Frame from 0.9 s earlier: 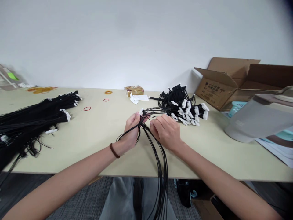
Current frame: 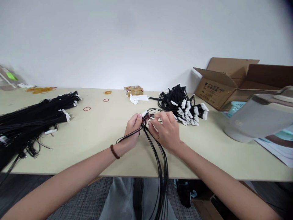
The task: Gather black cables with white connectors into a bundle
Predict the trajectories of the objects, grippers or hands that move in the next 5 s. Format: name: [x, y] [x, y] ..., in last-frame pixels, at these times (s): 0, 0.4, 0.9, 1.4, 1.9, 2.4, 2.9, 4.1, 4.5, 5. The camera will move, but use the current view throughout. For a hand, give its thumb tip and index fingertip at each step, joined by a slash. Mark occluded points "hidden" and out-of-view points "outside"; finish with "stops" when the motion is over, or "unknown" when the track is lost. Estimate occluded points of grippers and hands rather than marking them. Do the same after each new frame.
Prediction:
black cable bundle with white connectors: [144, 125] [145, 126] [141, 125] [146, 130] [143, 126] [146, 126] [145, 126] [138, 125] stops
left hand: [143, 114]/[143, 122] [145, 115]/[144, 124] [142, 115]/[145, 119] [149, 123]/[151, 127] [145, 118]/[146, 120] [147, 119]/[149, 119] [146, 118]/[149, 118] [138, 118]/[138, 119] [140, 119]/[140, 119] [140, 118]/[142, 120]
right hand: [151, 123]/[153, 126] [151, 123]/[150, 126] [162, 113]/[161, 113] [176, 105]/[174, 104] [164, 115]/[160, 112] [152, 126]/[151, 127] [151, 124]/[149, 123] [190, 99]/[185, 95] [150, 123]/[154, 126] [149, 124]/[154, 126]

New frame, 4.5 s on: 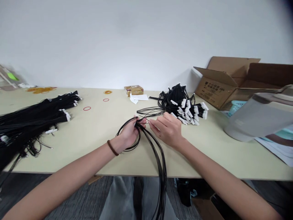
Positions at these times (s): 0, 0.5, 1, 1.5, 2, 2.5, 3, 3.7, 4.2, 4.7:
left hand: [140, 119]/[140, 119] [140, 118]/[142, 119] [140, 118]/[142, 119] [140, 119]/[142, 119] [138, 115]/[141, 118] [140, 114]/[143, 118] [143, 115]/[146, 118] [145, 117]/[148, 121] unknown
right hand: [150, 122]/[154, 126] [149, 123]/[153, 126] [149, 124]/[152, 126] [150, 124]/[150, 125] [149, 126]/[150, 125] [149, 125]/[150, 126] [148, 122]/[150, 125] [149, 123]/[147, 125] [151, 129]/[146, 129] [149, 130]/[146, 129]

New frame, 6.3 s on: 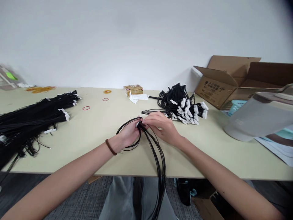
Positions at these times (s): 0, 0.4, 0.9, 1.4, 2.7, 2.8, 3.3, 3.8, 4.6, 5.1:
left hand: [143, 119]/[144, 119] [136, 114]/[139, 117] [136, 114]/[140, 115] [137, 113]/[141, 115] [138, 111]/[142, 115] [138, 112]/[142, 116] [144, 114]/[145, 121] [145, 115]/[144, 123] [146, 119]/[145, 121] [143, 116]/[145, 116]
right hand: [149, 125]/[143, 125] [188, 97]/[182, 97] [150, 122]/[152, 126] [151, 122]/[154, 128] [151, 121]/[153, 129] [151, 121]/[153, 129] [149, 122]/[150, 125] [150, 122]/[149, 127] [173, 106]/[166, 103] [154, 126]/[147, 128]

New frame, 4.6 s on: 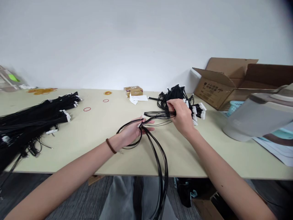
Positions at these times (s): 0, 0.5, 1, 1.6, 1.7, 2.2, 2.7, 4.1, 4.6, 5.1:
black cable bundle with white connectors: [142, 126] [142, 124] [145, 125] [144, 125] [144, 125] [144, 124] [144, 124] [144, 125] [137, 121] [133, 123]
left hand: [145, 120]/[145, 121] [143, 117]/[145, 117] [145, 119]/[148, 118] [145, 118]/[147, 118] [145, 118]/[147, 118] [144, 117]/[146, 117] [145, 118]/[147, 117] [146, 118]/[148, 118] [138, 113]/[137, 115] [132, 115]/[134, 115]
right hand: [172, 107]/[165, 104] [153, 126]/[147, 128] [150, 128]/[146, 127] [150, 128]/[144, 128] [150, 129]/[143, 127] [151, 126]/[146, 127] [151, 126]/[146, 128] [150, 126]/[147, 125] [156, 119]/[150, 117] [188, 98]/[181, 99]

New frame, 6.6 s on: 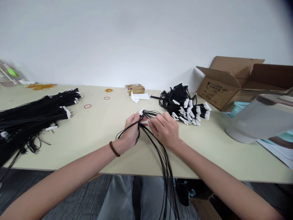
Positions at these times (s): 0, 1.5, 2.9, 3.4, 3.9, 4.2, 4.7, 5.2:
left hand: [141, 112]/[144, 116] [145, 116]/[150, 119] [146, 119]/[148, 120] [138, 114]/[140, 117] [138, 113]/[142, 116] stops
right hand: [149, 121]/[153, 125] [150, 120]/[150, 119] [151, 128]/[145, 129] [198, 94]/[192, 97] [150, 123]/[151, 127] [149, 124]/[151, 128] [150, 123]/[151, 126] [152, 120]/[154, 128]

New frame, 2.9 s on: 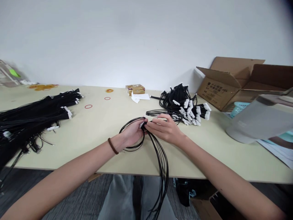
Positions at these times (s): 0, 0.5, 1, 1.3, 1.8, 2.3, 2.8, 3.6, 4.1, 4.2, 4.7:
black cable bundle with white connectors: [144, 126] [138, 123] [139, 123] [139, 123] [139, 123] [140, 123] stops
left hand: [146, 119]/[148, 120] [138, 114]/[141, 117] [139, 113]/[143, 116] [139, 113]/[143, 115] [139, 112]/[144, 115] [139, 112]/[144, 115] [140, 112]/[144, 116] stops
right hand: [151, 128]/[145, 129] [198, 94]/[192, 97] [150, 123]/[151, 127] [150, 124]/[152, 129] [150, 123]/[151, 126] [152, 120]/[154, 128] [154, 119]/[153, 128] [151, 121]/[152, 128] stops

